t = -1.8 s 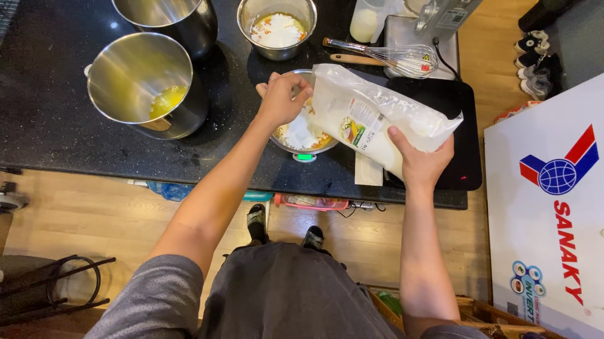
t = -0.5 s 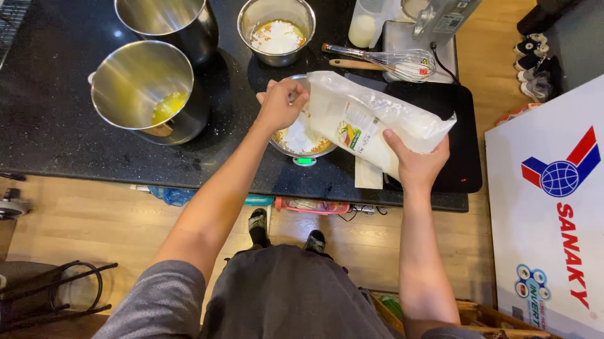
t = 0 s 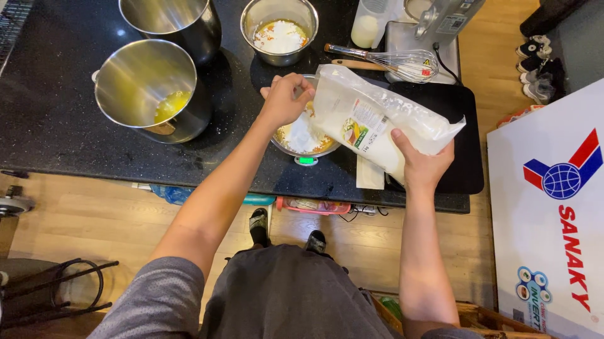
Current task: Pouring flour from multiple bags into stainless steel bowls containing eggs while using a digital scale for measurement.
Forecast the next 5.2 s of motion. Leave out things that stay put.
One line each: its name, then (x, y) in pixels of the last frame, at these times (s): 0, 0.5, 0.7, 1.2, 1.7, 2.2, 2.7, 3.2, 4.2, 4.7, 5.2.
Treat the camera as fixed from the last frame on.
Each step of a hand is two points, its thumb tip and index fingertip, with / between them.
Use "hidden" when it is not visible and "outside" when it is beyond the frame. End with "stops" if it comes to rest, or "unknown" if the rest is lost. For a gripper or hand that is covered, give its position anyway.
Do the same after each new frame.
clear plastic bag of white flour: (379, 121) (384, 120) (383, 119) (384, 127) (369, 146) (372, 144) (366, 149) (343, 194) (316, 307) (330, 276) (317, 208)
left hand: (312, 95)/(309, 95) (314, 93)/(311, 95) (313, 96)/(310, 97) (335, 83)/(332, 83) (365, 82)/(365, 84) (369, 86)/(364, 86) (351, 93)/(324, 94) (351, 181)/(315, 175) (325, 265)/(305, 254) (315, 238)/(300, 238) (276, 179)/(274, 175)
right hand: (396, 131)/(424, 120) (399, 129)/(429, 118) (397, 128)/(427, 116) (406, 141)/(427, 131) (379, 166)/(359, 159) (380, 166)/(359, 156) (378, 171)/(358, 161) (362, 209)/(344, 189) (326, 314)/(318, 291) (325, 283)/(316, 274) (320, 203)/(339, 204)

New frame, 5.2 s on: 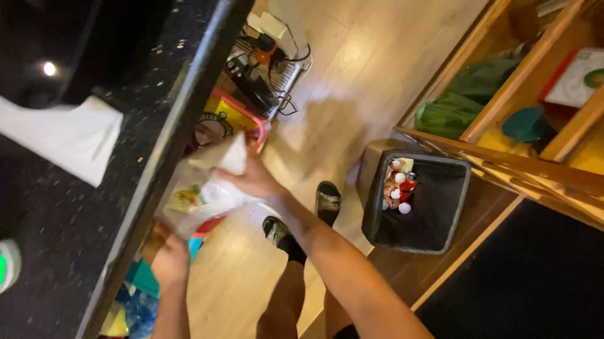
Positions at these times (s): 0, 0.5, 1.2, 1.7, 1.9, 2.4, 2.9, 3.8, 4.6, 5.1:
clear plastic bag of white flour: (206, 188) (215, 192) (211, 178) (219, 168) (214, 159) (209, 143) (187, 137) hidden hidden hidden
yellow Bakers' Choice flour bag: (225, 121) (225, 121) (225, 121) (225, 121) (225, 121) (225, 121) (235, 124) (192, 150) outside hidden
left hand: (164, 224)/(163, 222) (194, 205)/(185, 203) (219, 169)/(219, 172) (216, 172)/(214, 176) (213, 175)/(211, 180) (228, 138)/(225, 145) (249, 120)/(245, 132) (194, 140)/(198, 148) (182, 333)/(212, 314) outside
right hand: (214, 172)/(239, 134) (221, 184)/(216, 173) (246, 178)/(246, 175) (255, 179)/(253, 173) (253, 180)/(253, 173) (260, 182)/(259, 178) (260, 161)/(257, 156) (296, 168)/(294, 167) (184, 271)/(215, 272) unknown

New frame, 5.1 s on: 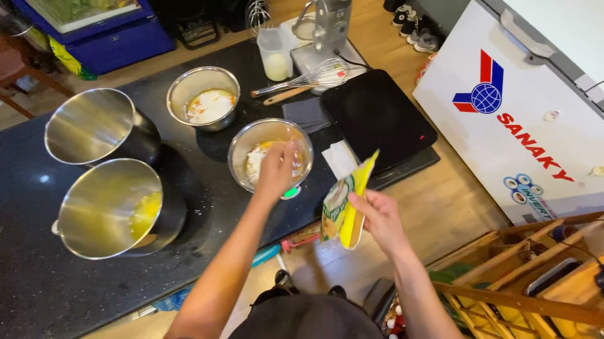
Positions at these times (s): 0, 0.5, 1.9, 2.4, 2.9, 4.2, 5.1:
yellow Bakers' Choice flour bag: (345, 203) (334, 164) (368, 148) (415, 110) (359, 75) (352, 71) (326, 75)
left hand: (291, 146)/(294, 151) (300, 135)/(289, 128) (366, 130)/(351, 135) (378, 103)/(372, 123) (305, 70)/(304, 80) (311, 68)/(304, 72) (273, 106)/(266, 108)
right hand: (353, 197)/(345, 200) (332, 164)/(346, 174) (369, 145)/(371, 156) (363, 213)/(359, 208) (390, 94)/(371, 89) (368, 102)/(355, 95) (340, 97)/(346, 65)

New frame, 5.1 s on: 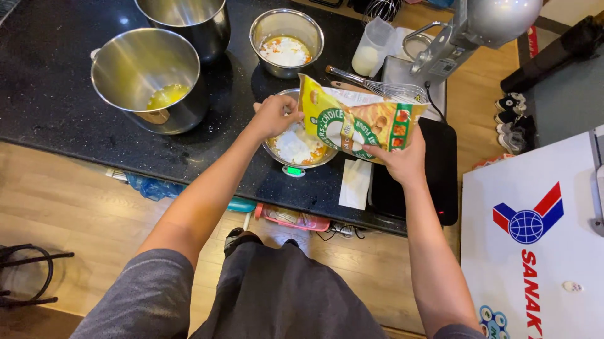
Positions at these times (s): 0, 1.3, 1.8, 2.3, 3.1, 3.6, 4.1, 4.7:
yellow Bakers' Choice flour bag: (357, 121) (332, 115) (337, 114) (345, 115) (354, 118) (351, 116) (350, 120) (356, 119)
right hand: (365, 146)/(389, 117) (349, 130)/(361, 97) (353, 132)/(367, 102) (359, 131)/(376, 105) (366, 135)/(386, 115) (365, 134)/(382, 106) (365, 137)/(380, 113) (369, 135)/(386, 113)

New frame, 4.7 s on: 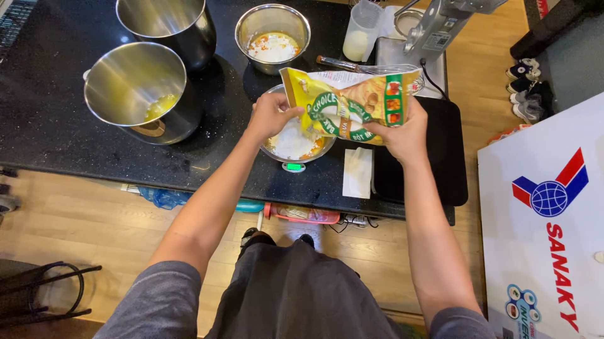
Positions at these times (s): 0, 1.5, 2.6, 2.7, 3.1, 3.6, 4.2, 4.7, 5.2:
left hand: (302, 111)/(295, 109) (301, 113)/(296, 111) (302, 107)/(298, 107) (303, 112)/(295, 112) (299, 113)/(289, 115) (298, 110)/(294, 107) (300, 109)/(297, 107) (297, 110)/(288, 112) (252, 100)/(247, 95)
right hand: (363, 123)/(379, 98) (365, 131)/(381, 107) (369, 132)/(388, 112) (366, 132)/(384, 110) (361, 130)/(376, 106) (363, 132)/(378, 109) (365, 131)/(382, 110) (364, 131)/(380, 107) (368, 143)/(387, 123)

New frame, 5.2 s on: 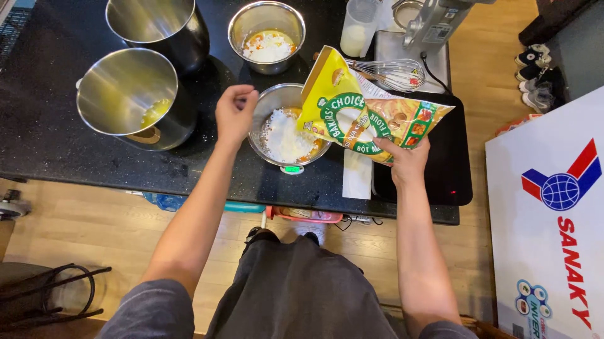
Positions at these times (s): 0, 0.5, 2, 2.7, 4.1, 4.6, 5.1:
yellow Bakers' Choice flour bag: (364, 113) (360, 108) (356, 104) (356, 108) (363, 113) (377, 135) (501, 159)
small steel bowl with egg yolks and flour: (290, 125) (290, 125) (290, 125) (290, 125) (290, 125) (296, 133) (401, 128)
left hand: (259, 94)/(254, 89) (245, 107)/(240, 106) (246, 119)/(238, 114) (254, 118)/(245, 110) (279, 105)/(270, 94) (277, 156)/(274, 152) (361, 146)/(353, 143)
right hand: (376, 140)/(396, 120) (370, 136)/(389, 115) (366, 131)/(383, 112) (368, 131)/(383, 112) (375, 141)/(393, 119) (384, 167)/(404, 147) (493, 201)/(538, 186)

